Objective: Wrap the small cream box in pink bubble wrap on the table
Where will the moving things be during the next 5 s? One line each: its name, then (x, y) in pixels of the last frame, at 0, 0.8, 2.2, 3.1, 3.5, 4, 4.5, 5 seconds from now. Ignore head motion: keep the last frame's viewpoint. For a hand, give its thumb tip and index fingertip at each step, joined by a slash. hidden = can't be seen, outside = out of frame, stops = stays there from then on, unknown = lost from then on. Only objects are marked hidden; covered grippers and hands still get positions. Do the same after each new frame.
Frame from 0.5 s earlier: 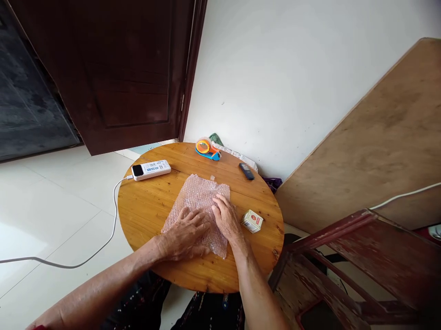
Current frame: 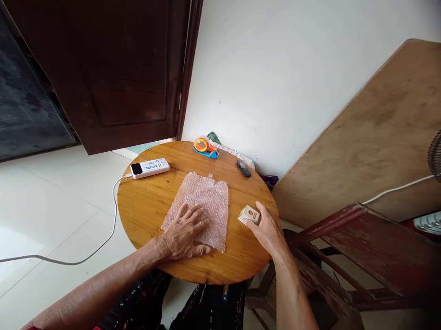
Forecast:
small cream box with red logo: (249, 216) (205, 204) (204, 205) (207, 204) (207, 204) (207, 204) (207, 204) hidden
pink bubble wrap sheet: (201, 212) (201, 211) (200, 211) (204, 195) (206, 195) (208, 200) (210, 201) (206, 196)
left hand: (212, 254)/(211, 222) (190, 223)/(195, 203) outside (194, 205)/(196, 207) (199, 204)/(199, 201) (205, 204)/(200, 206) (206, 206)/(203, 199) (193, 201)/(199, 195)
right hand: (248, 217)/(252, 202) (206, 212)/(207, 193) (209, 213)/(209, 194) (217, 204)/(213, 193) (210, 205)/(211, 206) (212, 203)/(214, 207) (224, 197)/(221, 197) (205, 213)/(200, 205)

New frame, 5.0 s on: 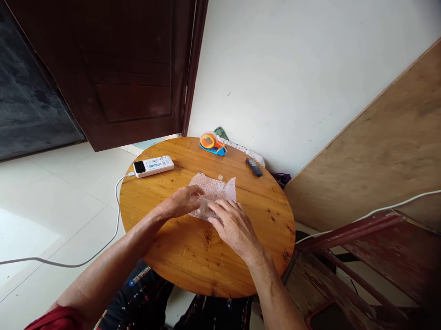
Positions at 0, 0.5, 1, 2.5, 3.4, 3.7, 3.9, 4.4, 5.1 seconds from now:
left hand: (198, 203)/(204, 196) (190, 202)/(186, 194) (211, 204)/(212, 206) (212, 213)/(214, 194) (213, 217)/(219, 204) (213, 217)/(219, 205) (213, 217)/(222, 201) (211, 218)/(219, 211) (211, 213)/(205, 193)
right hand: (211, 216)/(206, 207) (212, 213)/(205, 210) (212, 215)/(208, 190) (221, 212)/(222, 193) (228, 198)/(231, 186) (224, 189)/(223, 192) (218, 187)/(222, 190) (219, 184)/(218, 185) (221, 195)/(219, 195)

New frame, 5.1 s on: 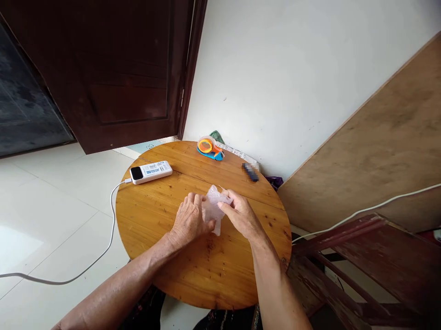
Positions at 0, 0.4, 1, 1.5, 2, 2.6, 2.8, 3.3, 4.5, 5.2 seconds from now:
pink bubble wrap sheet: (215, 208) (213, 225) (212, 224) (210, 212) (210, 213) (206, 214) (206, 212) (208, 209) (207, 212) (211, 214)
left hand: (210, 220)/(204, 199) (208, 223)/(215, 208) (209, 225)/(213, 213) (209, 216)/(208, 206) (207, 212)/(206, 193) (204, 207)/(205, 193) (203, 207)/(205, 193) (207, 211)/(203, 190) (199, 202)/(199, 192) (205, 217)/(210, 194)
right hand: (221, 203)/(218, 203) (218, 230)/(211, 224) (220, 226)/(211, 220) (211, 202)/(209, 202) (215, 200)/(210, 202) (214, 212)/(206, 204) (212, 215)/(206, 203) (212, 219)/(210, 202) (217, 218)/(216, 208) (225, 205)/(223, 207)

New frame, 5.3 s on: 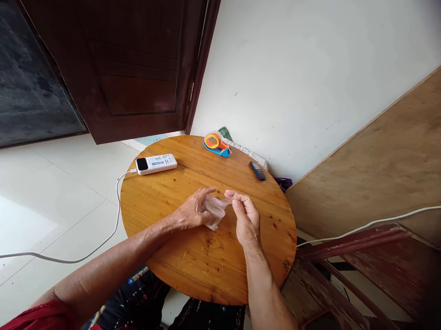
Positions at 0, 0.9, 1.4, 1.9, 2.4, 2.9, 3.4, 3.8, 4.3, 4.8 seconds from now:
pink bubble wrap sheet: (214, 210) (211, 217) (213, 218) (217, 214) (215, 208) (213, 203) (215, 205) (209, 211) (205, 219) (206, 219)
left hand: (208, 216)/(215, 190) (217, 203)/(210, 203) (218, 204)/(212, 203) (216, 201)/(207, 194) unknown
right hand: (235, 200)/(232, 200) (226, 200)/(229, 194) (222, 200)/(226, 211) (233, 199)/(227, 200) (242, 196)/(238, 199) (238, 205)/(245, 194) (238, 207)/(240, 196) (236, 207)/(238, 196) (236, 205)/(237, 197) (217, 212)/(215, 199)

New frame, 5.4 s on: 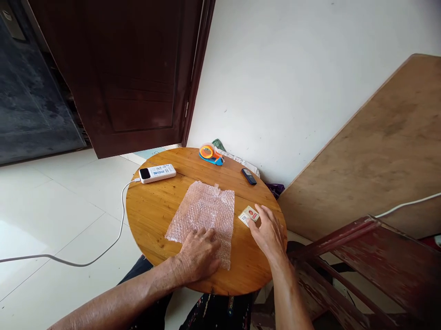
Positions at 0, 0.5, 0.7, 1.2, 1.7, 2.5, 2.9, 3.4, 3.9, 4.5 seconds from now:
small cream box with red logo: (249, 216) (250, 215) (250, 215) (250, 215) (243, 209) (210, 215) stops
pink bubble wrap sheet: (205, 221) (209, 221) (208, 220) (207, 222) (208, 222) (206, 223) (206, 221) (208, 204) (211, 206) (213, 212)
left hand: (219, 261)/(215, 250) (206, 235)/(206, 221) (202, 238)/(200, 220) (213, 256)/(218, 232) (211, 253)/(214, 221) (192, 229)/(198, 213) (186, 252)/(195, 239) (199, 231)/(203, 222) (204, 212)/(206, 211) (204, 213)/(207, 211)
right hand: (250, 217)/(252, 205) (218, 217)/(210, 207) (218, 218)/(213, 205) (222, 214)/(220, 205) (240, 213)/(243, 200) (210, 223)/(209, 206) (214, 252)/(208, 237) (223, 227)/(216, 232) (218, 213)/(218, 217) (220, 213)/(220, 214)

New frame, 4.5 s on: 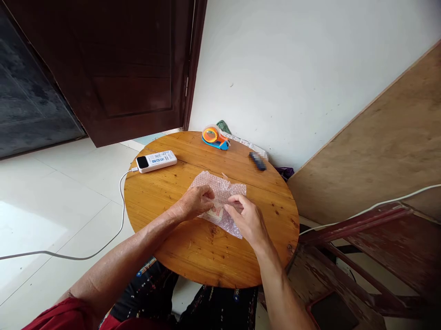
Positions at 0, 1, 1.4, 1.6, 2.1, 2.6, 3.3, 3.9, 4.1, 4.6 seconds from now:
pink bubble wrap sheet: (219, 203) (212, 193) (215, 192) (218, 194) (223, 203) (224, 204) (226, 205) (225, 201) (225, 197) (220, 194)
left hand: (210, 204)/(212, 202) (191, 199)/(187, 190) (207, 197)/(209, 197) (213, 207)/(217, 207) (215, 211)/(214, 212) (212, 213)/(219, 210) (214, 213)/(221, 207) (220, 215)/(221, 212) (221, 216)/(223, 208) (216, 214)/(222, 199)
right hand: (228, 204)/(227, 205) (212, 214)/(208, 209) (211, 213)/(209, 205) (211, 214)/(213, 202) (239, 214)/(238, 206) (226, 194)/(225, 206) (233, 213)/(236, 220) (225, 202)/(235, 189) (228, 204)/(236, 191) (225, 211)/(226, 189)

